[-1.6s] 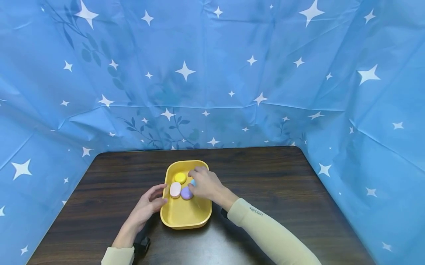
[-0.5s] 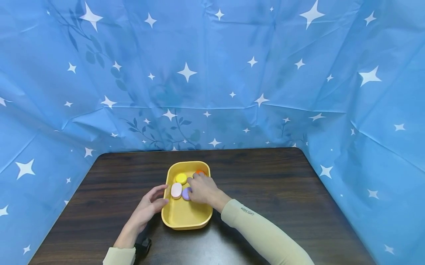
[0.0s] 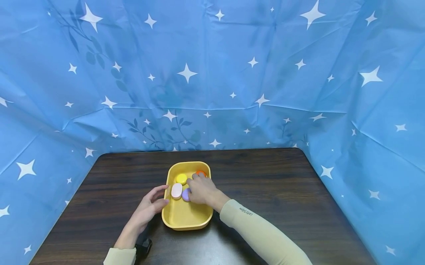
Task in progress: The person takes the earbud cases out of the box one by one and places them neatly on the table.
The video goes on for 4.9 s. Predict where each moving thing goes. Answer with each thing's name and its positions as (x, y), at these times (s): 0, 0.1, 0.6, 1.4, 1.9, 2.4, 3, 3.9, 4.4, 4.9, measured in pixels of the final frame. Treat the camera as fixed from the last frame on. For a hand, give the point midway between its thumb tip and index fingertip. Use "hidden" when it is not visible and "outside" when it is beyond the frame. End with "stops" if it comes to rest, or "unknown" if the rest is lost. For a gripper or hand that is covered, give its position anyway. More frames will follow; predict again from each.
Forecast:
round purple earbud case: (187, 194) (187, 196) (187, 198) (184, 202) stops
right hand: (192, 191) (192, 191) (192, 189) (189, 192) (188, 192) (189, 190) (192, 187) (200, 183) (208, 180) (214, 176)

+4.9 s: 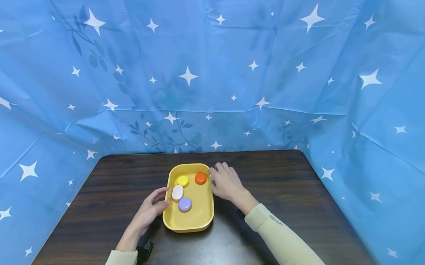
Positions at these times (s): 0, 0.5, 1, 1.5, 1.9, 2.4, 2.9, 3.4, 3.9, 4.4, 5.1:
right hand: (214, 178) (219, 175) (221, 177) (221, 180) (220, 181) (221, 180) (221, 179) (220, 177) (217, 175) (211, 177) (201, 184)

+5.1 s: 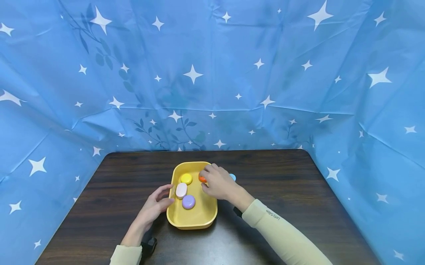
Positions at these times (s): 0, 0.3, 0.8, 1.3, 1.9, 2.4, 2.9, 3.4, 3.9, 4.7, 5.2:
right hand: (204, 182) (200, 186) (193, 188) (189, 189) (187, 190) (183, 193) (185, 199) (186, 201) (184, 198) (182, 198) (186, 198)

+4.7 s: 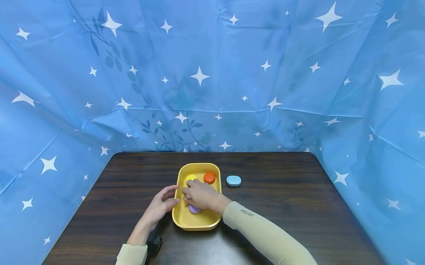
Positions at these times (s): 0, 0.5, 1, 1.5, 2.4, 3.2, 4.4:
right hand: (188, 199) (191, 199) (192, 199) (193, 197) (195, 192) (200, 189) (215, 182)

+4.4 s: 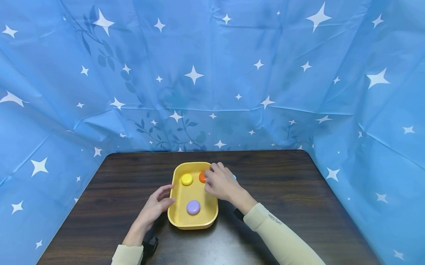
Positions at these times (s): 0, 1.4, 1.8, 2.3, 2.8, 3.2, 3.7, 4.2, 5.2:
right hand: (211, 181) (225, 176) (229, 175) (234, 173) (238, 173) (241, 173) (243, 174) stops

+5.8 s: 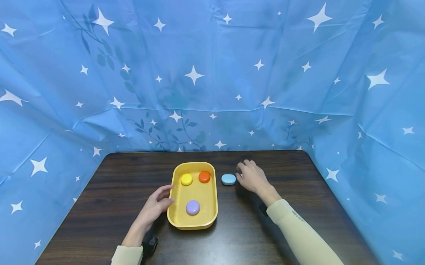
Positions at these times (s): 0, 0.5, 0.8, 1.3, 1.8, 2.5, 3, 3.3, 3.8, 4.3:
right hand: (241, 173) (235, 172) (232, 172) (226, 176) (219, 179) (211, 185) (206, 189) (202, 191) (196, 199) (193, 205)

